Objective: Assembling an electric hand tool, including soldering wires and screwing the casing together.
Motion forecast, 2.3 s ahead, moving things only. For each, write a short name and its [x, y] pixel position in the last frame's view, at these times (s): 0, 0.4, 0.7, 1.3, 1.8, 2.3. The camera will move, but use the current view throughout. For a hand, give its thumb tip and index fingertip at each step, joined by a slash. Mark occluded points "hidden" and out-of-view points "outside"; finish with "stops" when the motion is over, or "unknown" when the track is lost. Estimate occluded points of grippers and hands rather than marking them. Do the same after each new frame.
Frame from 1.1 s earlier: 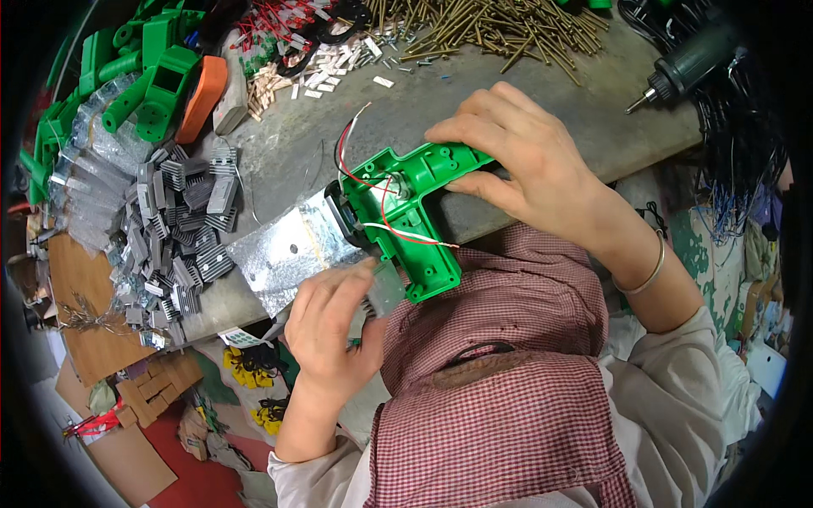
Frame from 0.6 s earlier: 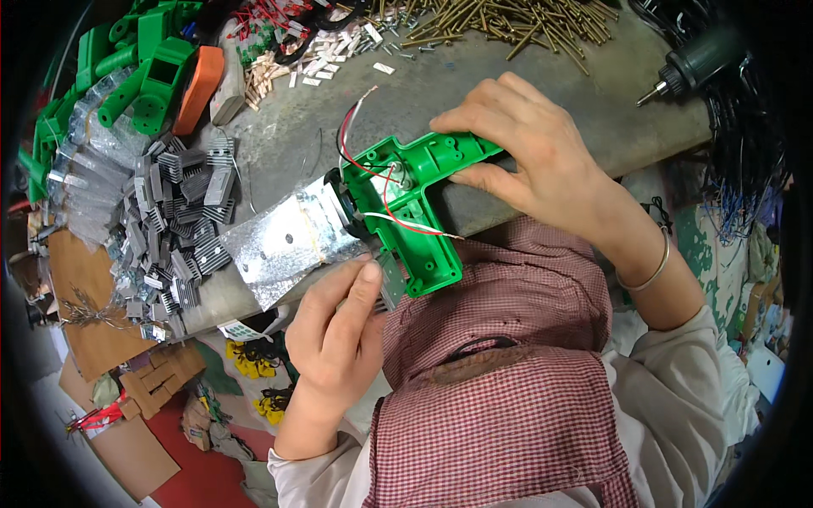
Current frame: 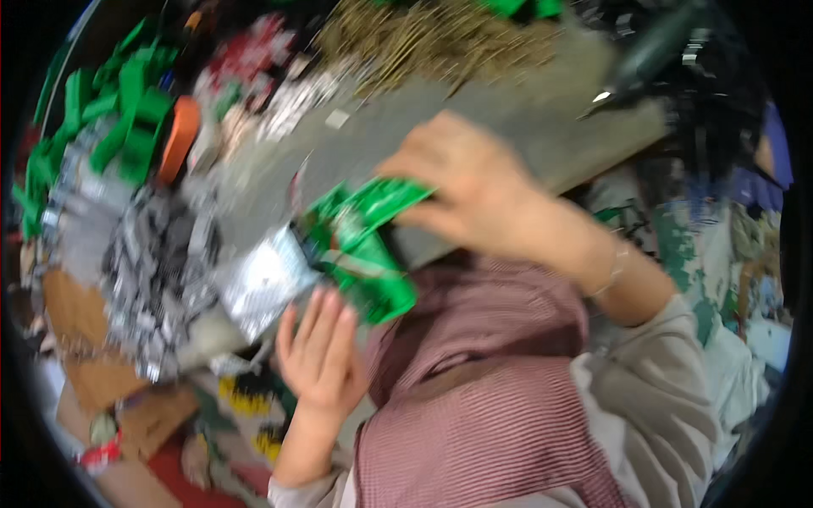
green tool casing half with wires and metal plate: [349, 241] [338, 253] [324, 240] stops
small gray ribbed insert: [338, 316] [327, 316] [324, 316] [317, 315] [308, 314] [308, 314]
black power cord: hidden hidden hidden hidden outside [555, 55]
left hand: [339, 336]/[346, 305] [314, 301]/[264, 248] [295, 290]/[264, 239] [250, 296]/[218, 267] [599, 383]/[610, 280] [445, 279]/[435, 266]
right hand: [402, 216]/[389, 178] [685, 16]/[685, 0] unknown

